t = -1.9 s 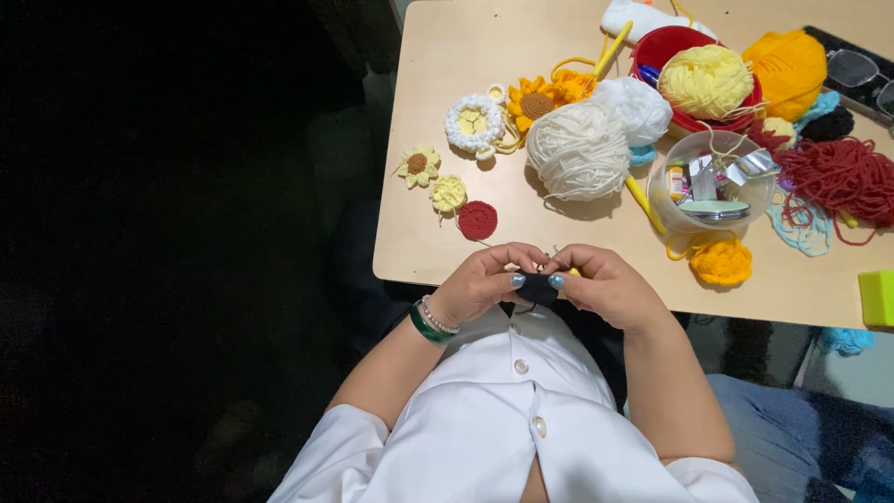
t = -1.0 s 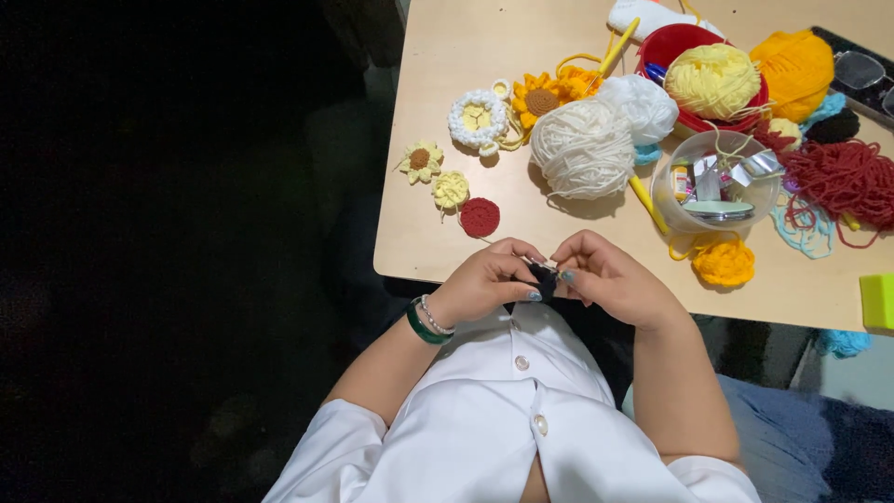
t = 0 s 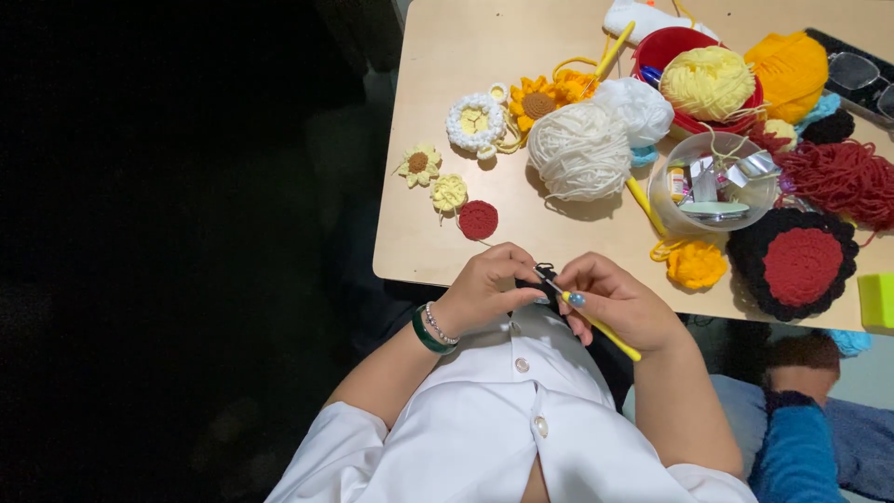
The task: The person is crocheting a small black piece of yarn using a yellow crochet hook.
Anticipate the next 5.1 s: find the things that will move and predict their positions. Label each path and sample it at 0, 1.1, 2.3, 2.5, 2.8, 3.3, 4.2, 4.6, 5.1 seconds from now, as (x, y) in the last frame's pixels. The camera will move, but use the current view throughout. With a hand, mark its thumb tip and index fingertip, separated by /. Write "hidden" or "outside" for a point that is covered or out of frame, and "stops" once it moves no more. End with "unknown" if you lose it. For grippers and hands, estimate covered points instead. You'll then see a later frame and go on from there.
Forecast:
small black crochet piece: (542, 288) (549, 295) (552, 293) (548, 297) (556, 292) (552, 297) (550, 309) (530, 306) (529, 295)
yellow crochet hook: (591, 319) (599, 304) (622, 301) (605, 310) (603, 306) (588, 319) (586, 285) (591, 306) (596, 303)
left hand: (541, 295)/(540, 281) (547, 301)/(546, 285) (526, 331)/(535, 317) (543, 326)/(521, 321) (549, 285)/(538, 264) (535, 296)/(537, 262) (540, 322)/(539, 236) (531, 326)/(535, 241) (530, 309)/(542, 250)
right hand: (569, 300)/(560, 284) (567, 288)/(566, 277) (574, 283)/(580, 282) (571, 293)/(564, 288) (585, 289)/(584, 277) (572, 304)/(577, 291) (594, 277)/(579, 274) (552, 305)/(563, 294) (554, 290)/(561, 285)

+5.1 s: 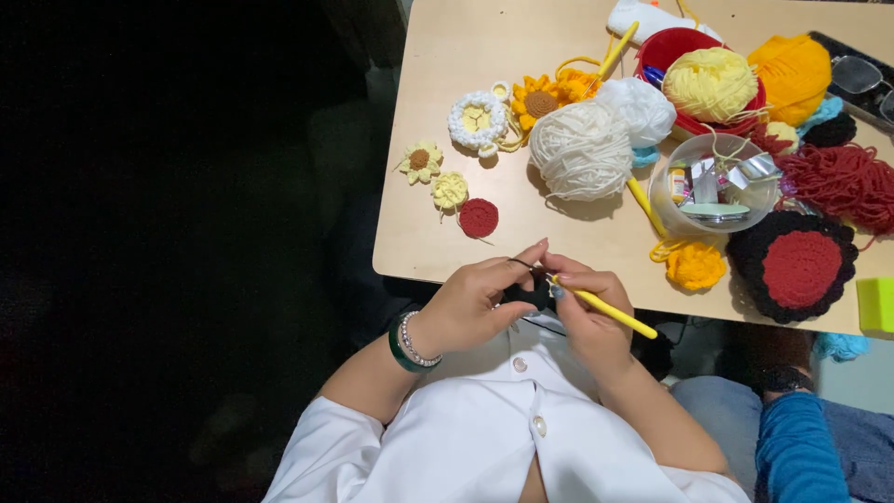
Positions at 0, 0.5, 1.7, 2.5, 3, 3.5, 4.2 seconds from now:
small black crochet piece: (529, 293) (542, 297) (544, 298) (539, 301) (540, 281) (537, 286) (538, 268)
yellow crochet hook: (596, 302) (605, 300) (603, 287) (625, 283) (570, 339) (611, 345) (592, 280)
left hand: (531, 307)/(544, 248) (529, 297)/(535, 242) (529, 297)/(522, 219) (526, 304)/(531, 227) (529, 287)/(516, 219) (520, 298)/(531, 230) (530, 292)/(538, 230)
right hand: (555, 288)/(562, 283) (567, 284)/(581, 285) (584, 286)/(594, 279) (584, 290)/(594, 286) (541, 302)/(536, 303) (566, 321)/(557, 317) (574, 281)/(564, 273)

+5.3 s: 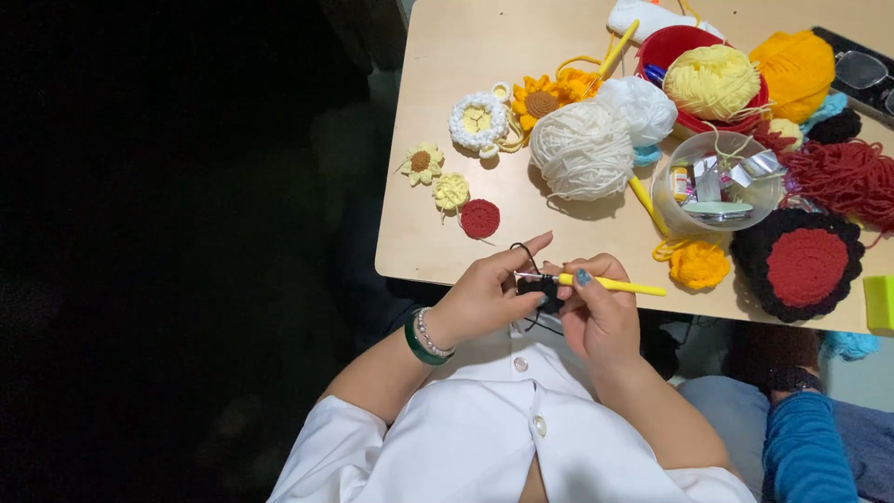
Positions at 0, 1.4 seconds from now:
small black crochet piece: (539, 293) (554, 281)
left hand: (544, 300)/(553, 235) (551, 282)/(531, 227)

